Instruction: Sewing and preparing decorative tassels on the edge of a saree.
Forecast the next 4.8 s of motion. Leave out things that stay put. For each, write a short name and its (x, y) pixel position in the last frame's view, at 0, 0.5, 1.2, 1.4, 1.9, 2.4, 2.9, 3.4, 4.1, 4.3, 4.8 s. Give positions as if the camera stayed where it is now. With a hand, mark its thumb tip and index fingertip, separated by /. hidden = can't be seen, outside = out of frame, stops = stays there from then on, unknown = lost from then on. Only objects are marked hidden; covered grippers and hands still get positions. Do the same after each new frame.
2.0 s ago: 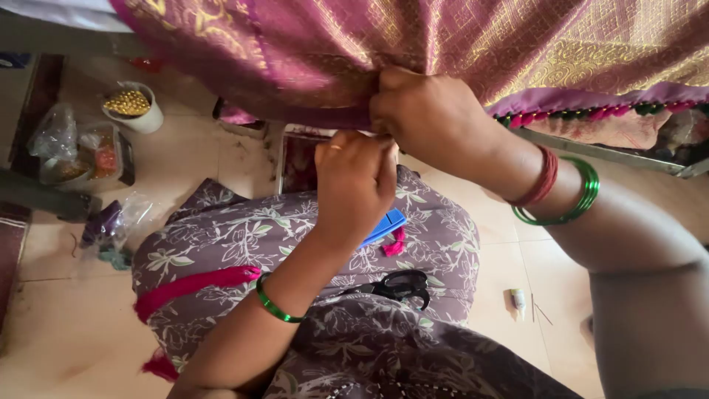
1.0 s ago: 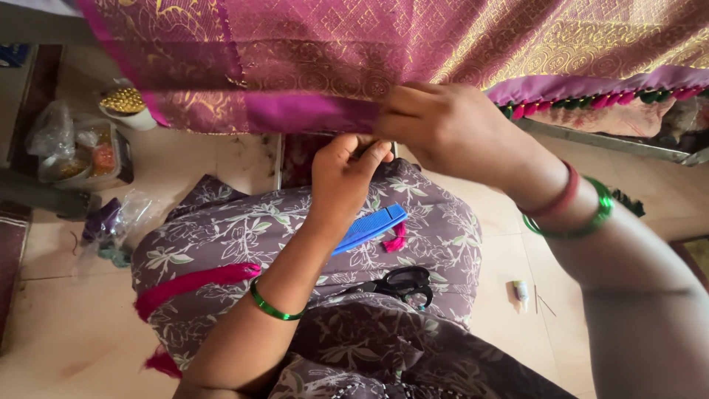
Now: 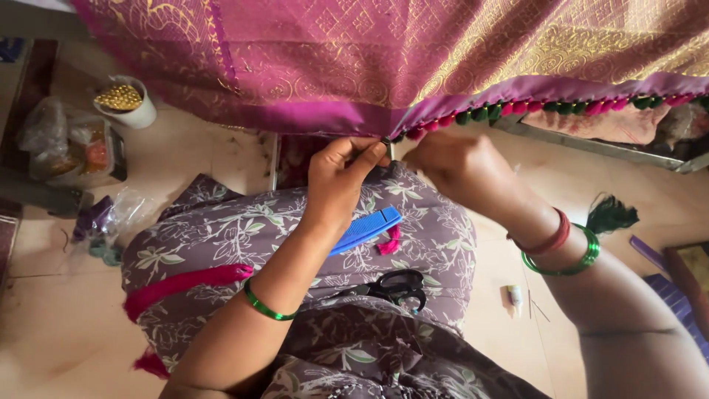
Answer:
pink and gold saree: (382, 62) (382, 63) (385, 57) (381, 59) (379, 64) (376, 65) (376, 65) (374, 60) stops
left hand: (380, 149)/(384, 145) (378, 147)/(377, 145) (378, 150)/(382, 140) (378, 144)/(380, 143) (386, 148)/(376, 143) (373, 132)/(376, 156) (360, 134)/(362, 135) (362, 150)/(377, 126) (379, 147)/(372, 147) (385, 150)/(381, 148) (390, 151)/(391, 143)
right hand: (419, 161)/(412, 160) (432, 168)/(414, 167) (381, 117)/(376, 115) (384, 125)/(387, 114) (399, 140)/(393, 137) (396, 140)/(393, 141) (394, 141)/(392, 141) (390, 144)/(391, 145) (388, 141)/(392, 141) (391, 139)/(397, 139) (410, 145)/(408, 141)

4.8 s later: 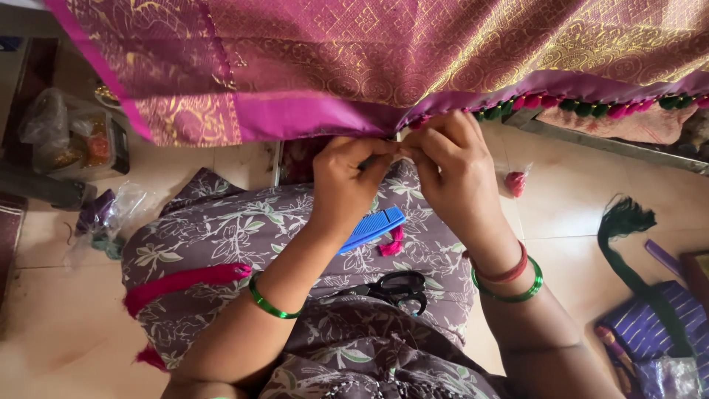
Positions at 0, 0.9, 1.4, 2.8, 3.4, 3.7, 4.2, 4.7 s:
left hand: (393, 152)/(394, 144) (377, 150)/(374, 145) (384, 165)/(385, 161) (391, 142)/(384, 138) (393, 140)/(386, 138) (395, 144)/(394, 137) (379, 136)/(377, 135) (370, 138)/(365, 134)
right hand: (414, 148)/(411, 144) (396, 146)/(390, 133) (421, 127)/(419, 126) (414, 149)/(410, 141) (402, 159)/(400, 150) (414, 146)/(412, 140) (395, 135)/(398, 120) (391, 137)/(384, 125)

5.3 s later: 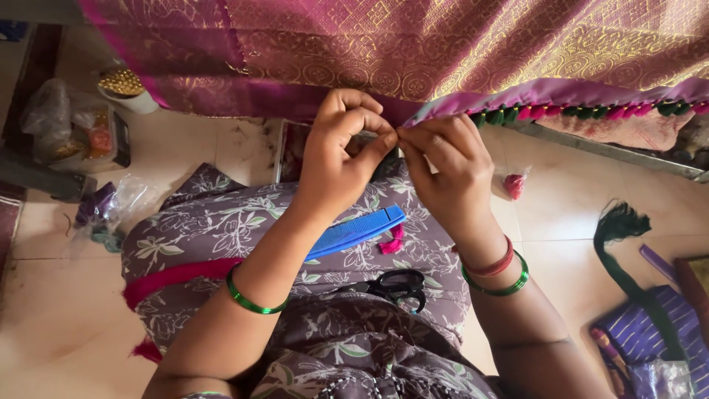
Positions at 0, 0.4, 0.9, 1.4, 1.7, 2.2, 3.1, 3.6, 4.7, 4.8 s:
pink and gold saree: (388, 55) (386, 55) (384, 57) (385, 48) (395, 47) (396, 54) (401, 42) (395, 42) (401, 32) (401, 32)
black-handled scissors: (387, 286) (387, 286) (387, 286) (387, 286) (397, 289) (440, 300) (472, 211) (501, 187) (454, 150) (456, 159)
dark green thread bundle: (383, 160) (385, 160) (385, 164) (373, 157) (375, 152) (382, 134) (383, 127) (384, 138) (381, 155) (379, 156)
left hand: (394, 136)/(389, 134) (394, 145)/(389, 139) (368, 136)/(366, 135) (380, 156)/(376, 155) (379, 151)/(374, 148) (382, 125)/(379, 126) (379, 130)/(376, 133) (397, 110)/(397, 109) (381, 134)/(387, 132) (371, 138)/(380, 137)
right hand: (407, 140)/(407, 129) (415, 146)/(419, 132) (415, 146)/(417, 144) (395, 206)/(392, 201) (422, 316)/(413, 302) (469, 318)/(460, 300) (486, 258)/(484, 253) (509, 239)/(521, 211) (466, 196)/(491, 174) (465, 202)/(484, 183)

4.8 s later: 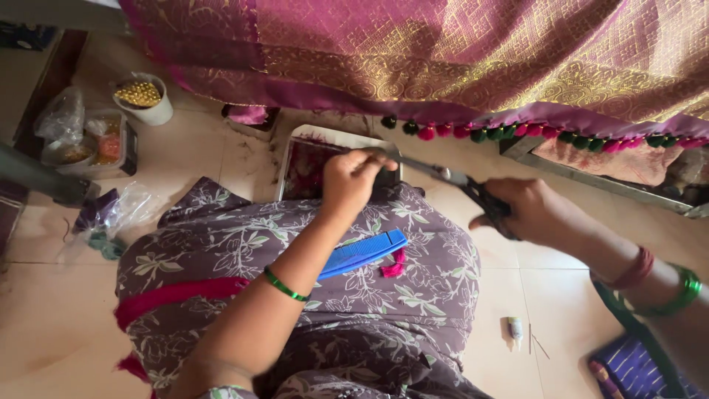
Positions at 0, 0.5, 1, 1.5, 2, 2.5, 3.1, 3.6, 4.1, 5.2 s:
black-handled scissors: (465, 184) (416, 326) (411, 335) stops
dark green thread bundle: (387, 175) (371, 197) (378, 189) (376, 195) (444, 222) (426, 256) (417, 259) (406, 227) (383, 190) (370, 192)
left hand: (380, 157)/(389, 157) (367, 179)/(378, 181) (367, 192)/(356, 165) (363, 208)/(358, 189) (365, 250)/(365, 253) (393, 128)/(406, 148) (381, 132)/(400, 156) (364, 131)/(384, 142) (381, 166)/(386, 168) (376, 151)/(385, 174)
right hand: (471, 226)/(490, 208) (428, 325)/(407, 306) (399, 187)/(396, 178) (406, 201)/(399, 193) (491, 189)/(485, 191) (442, 238)/(440, 235) (428, 238)/(426, 238) (414, 222)/(415, 217) (397, 180)/(392, 179) (390, 168)/(389, 166)

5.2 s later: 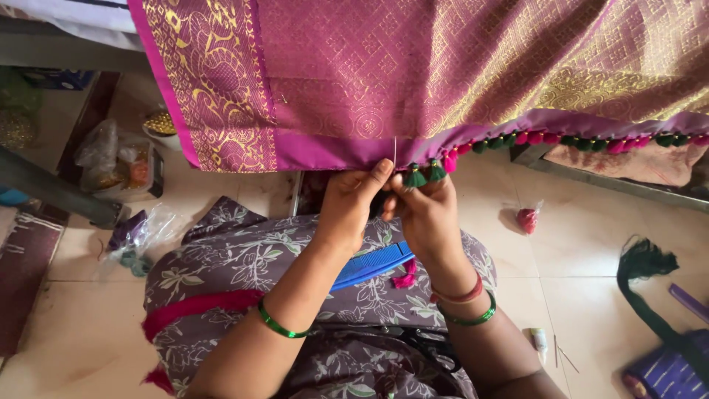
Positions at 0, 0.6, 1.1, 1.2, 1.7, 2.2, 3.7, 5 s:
dark green thread bundle: (380, 203) (395, 197) (395, 189) (399, 192) (399, 188) (397, 181) (411, 158) (366, 187)
thin metal crochet hook: (395, 155) (414, 155) (432, 154) (435, 154) (434, 153) (435, 151) (455, 146) (388, 204)
left hand: (384, 164)/(394, 185) (398, 174)/(401, 193) (393, 161)/(403, 179) (396, 163)/(407, 175) (393, 163)/(400, 176) (389, 162)/(390, 189) (395, 173)/(397, 178) (377, 176)/(374, 165)
right hand: (398, 179)/(397, 178) (410, 169)/(417, 160) (430, 162)/(431, 160) (434, 148)/(445, 153) (444, 144)/(452, 146) (424, 151)/(434, 148) (477, 137)/(484, 137) (402, 161)/(393, 167)

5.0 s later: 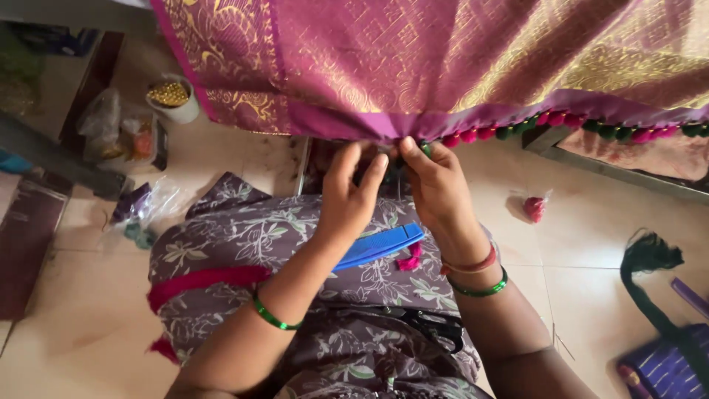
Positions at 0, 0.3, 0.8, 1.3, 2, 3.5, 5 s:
pink and gold saree: (415, 67) (422, 67) (427, 67) (434, 61) (430, 62) (430, 60) (426, 71)
blue comb: (379, 245) (379, 245) (367, 253) (484, 165) (459, 191) (374, 256) (374, 256)
dark green thread bundle: (371, 167) (402, 161) (395, 155) (397, 150) (391, 159) (404, 166) (405, 180)
left hand: (383, 155)/(380, 144) (408, 140)/(410, 144) (403, 134)/(404, 136) (403, 137)/(404, 144) (403, 139)/(405, 143) (402, 151)/(403, 151) (411, 162)/(412, 158)
right hand: (410, 141)/(400, 147) (415, 168)/(402, 169) (379, 258)/(356, 242) (473, 172)/(445, 154) (441, 202)/(430, 192) (419, 144)/(409, 135) unknown

